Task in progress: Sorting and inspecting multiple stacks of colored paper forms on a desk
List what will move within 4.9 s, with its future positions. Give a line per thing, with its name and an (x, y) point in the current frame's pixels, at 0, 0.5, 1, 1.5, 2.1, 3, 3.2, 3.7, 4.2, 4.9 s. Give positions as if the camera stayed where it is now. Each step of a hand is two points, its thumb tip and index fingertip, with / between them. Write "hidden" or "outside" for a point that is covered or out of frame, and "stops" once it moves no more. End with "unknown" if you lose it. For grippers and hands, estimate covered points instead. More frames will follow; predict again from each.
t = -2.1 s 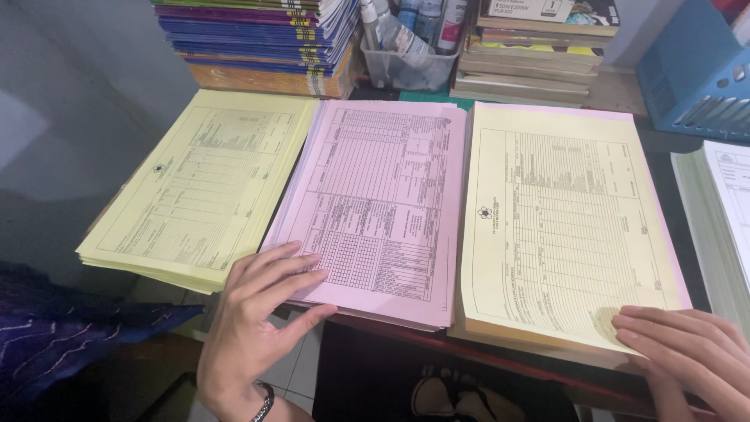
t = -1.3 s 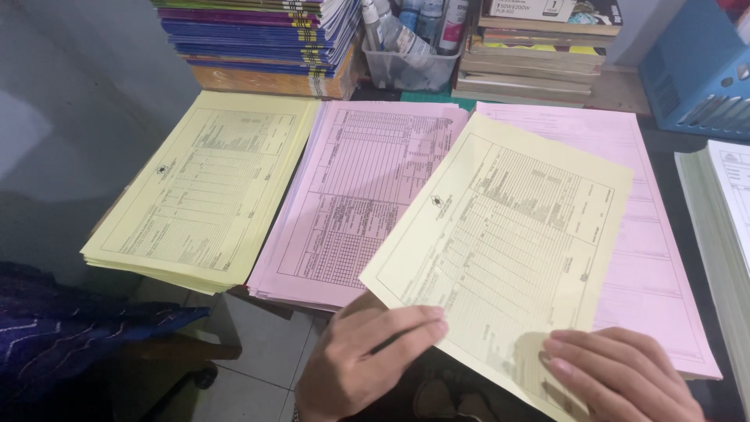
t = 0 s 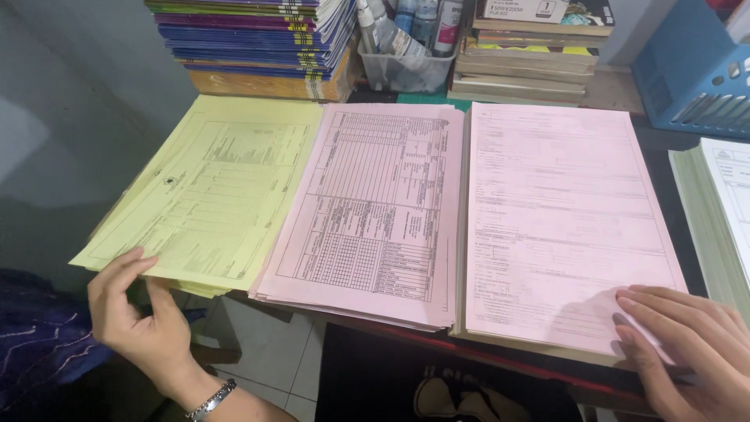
pink form with faint print: (568, 222) (568, 222) (568, 222) (568, 222) (568, 222) (564, 225) (566, 229) (564, 237) (508, 236) (332, 195)
left hand: (145, 265)/(151, 258) (143, 261)/(149, 254) (140, 266)/(143, 254) (139, 272)/(152, 256) (182, 265)/(186, 245) (211, 271)/(206, 243) (296, 275)/(290, 249) (504, 372)/(506, 351) (413, 307)/(412, 299) (245, 269)/(249, 262)
right hand: (621, 321)/(618, 304) (621, 322)/(618, 306) (622, 321)/(619, 304) (619, 320)/(618, 303) (620, 320)/(615, 304) (634, 365)/(601, 330) (656, 386)/(618, 342) (641, 391)/(620, 361) (606, 363)/(605, 333) (593, 365)/(600, 328)

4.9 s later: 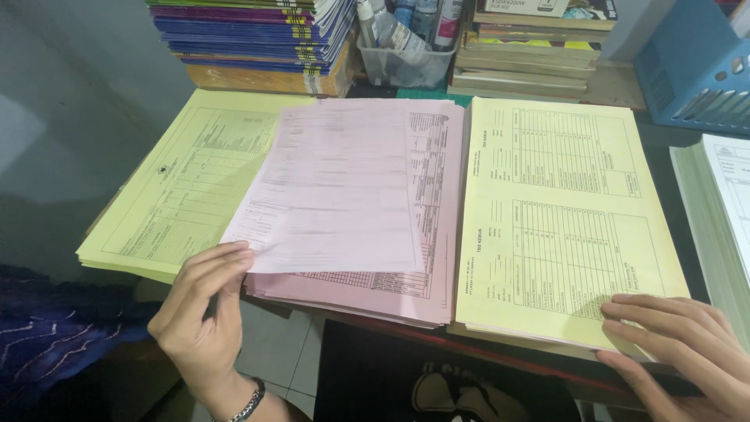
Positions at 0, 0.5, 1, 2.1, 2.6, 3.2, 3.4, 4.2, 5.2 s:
pink form with faint print: (334, 190) (350, 200) (364, 205) (366, 207) (360, 203) stops
yellow form with two tables: (565, 218) (565, 218) (565, 218) (567, 220) (561, 228) (541, 230) (523, 242) (428, 221) (190, 186)
left hand: (246, 265)/(250, 258) (267, 273)/(278, 267) (276, 277)/(287, 272) (351, 316)/(350, 295) (419, 342)/(413, 322) (451, 331)/(468, 322) (463, 363)/(481, 327) (348, 289)/(343, 270) (143, 254)/(142, 251)
right hand: (598, 362)/(605, 325) (599, 355)/(606, 327) (599, 355)/(608, 327) (626, 342)/(618, 341) (628, 351)/(618, 345) (587, 369)/(581, 359) (552, 384)/(544, 365) (586, 351)/(598, 324) (590, 354)/(598, 323)

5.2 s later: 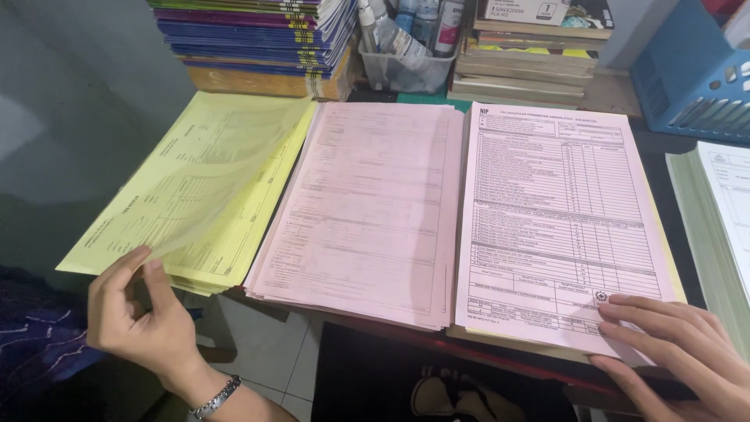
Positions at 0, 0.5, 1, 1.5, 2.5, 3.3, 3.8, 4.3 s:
yellow form with two tables: (193, 188) (217, 186) (204, 186) (209, 190) stops
pink checklist form: (560, 223) (560, 223) (560, 223) (560, 223) (558, 226) (560, 238) (517, 229) (433, 210)
left hand: (145, 255)/(144, 252) (152, 256)/(159, 245) (133, 264)/(142, 248) (119, 284)/(150, 251) (177, 262)/(186, 246) (470, 350)/(492, 331) (421, 307)/(428, 291) (339, 274)/(338, 258)
right hand: (591, 358)/(599, 327) (592, 357)/(601, 326) (593, 358)/(601, 326) (592, 356)/(599, 326) (615, 353)/(599, 336) (613, 380)/(613, 365) (611, 367)/(608, 346) (603, 356)/(607, 345)

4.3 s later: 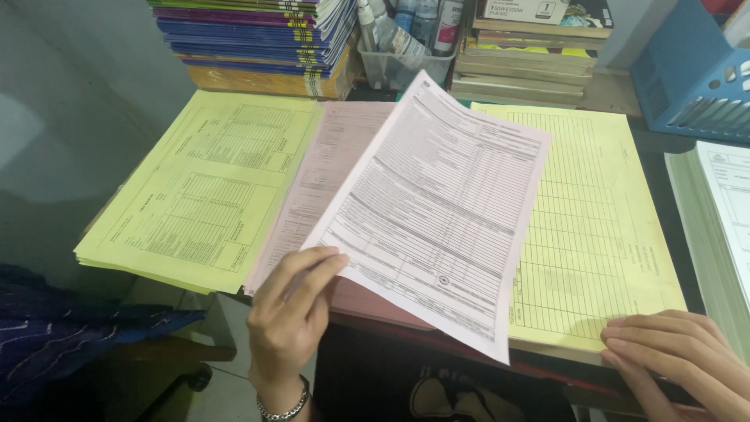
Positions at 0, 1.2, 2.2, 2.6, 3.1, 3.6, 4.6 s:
pink checklist form: (431, 211) (355, 198) (369, 209) (371, 212) (373, 205) stops
yellow form with long ruled table: (580, 223) (580, 223) (580, 223) (580, 223) (560, 223) (574, 225) (520, 229)
left hand: (337, 274)/(336, 258) (271, 263)/(287, 256) (286, 276)/(300, 264) (332, 312)/(323, 279) (460, 354)/(456, 339) (572, 358)/(580, 349) (460, 303)/(466, 289)
right hand: (600, 356)/(603, 345) (600, 350)/(602, 339) (600, 348)/(603, 342) (584, 361)/(591, 333) (594, 361)/(589, 348) (600, 364)/(579, 350) (582, 349)/(596, 337)

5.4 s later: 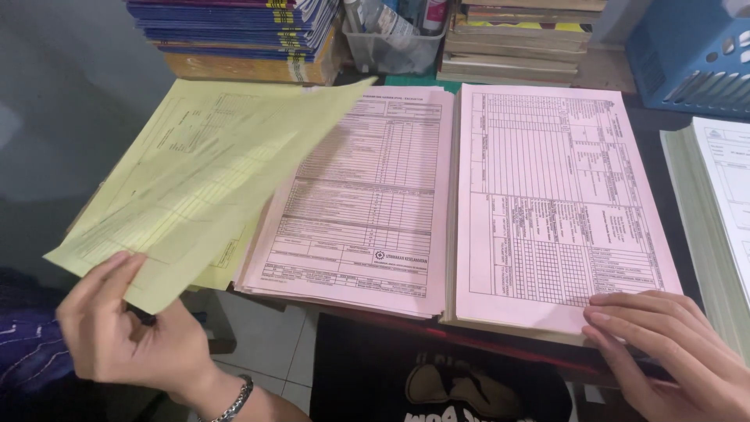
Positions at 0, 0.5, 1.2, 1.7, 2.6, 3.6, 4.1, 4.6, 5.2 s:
left hand: (139, 246)/(137, 255) (123, 258)/(132, 250) (134, 255)/(141, 246) (128, 264)/(150, 247) (137, 255)/(151, 247) (116, 289)/(147, 251) (195, 291)/(202, 258) (139, 277)/(157, 242) (174, 264)/(188, 236)

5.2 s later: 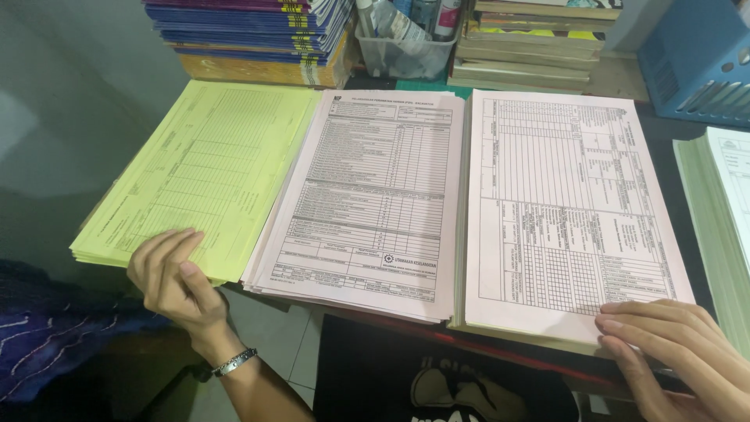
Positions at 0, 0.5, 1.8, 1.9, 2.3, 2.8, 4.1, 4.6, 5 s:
pink form with grid and lines: (567, 209) (567, 209) (567, 219) (567, 219) (569, 226) (535, 230) (365, 194) (370, 202) (368, 202)
left hand: (184, 262)/(199, 235) (182, 267)/(195, 237) (178, 267)/(193, 239) (178, 267)/(193, 239) (170, 282)/(172, 255) (473, 335)/(494, 329) (321, 283)/(320, 267) (326, 294)/(329, 284) (346, 315)/(332, 281)
right hand: (600, 334)/(601, 328) (593, 334)/(596, 324) (650, 357)/(631, 331) (657, 360)/(633, 332) (655, 358)/(641, 338) (572, 366)/(572, 345) (606, 352)/(606, 318) (606, 349)/(607, 320) (620, 350)/(603, 327)

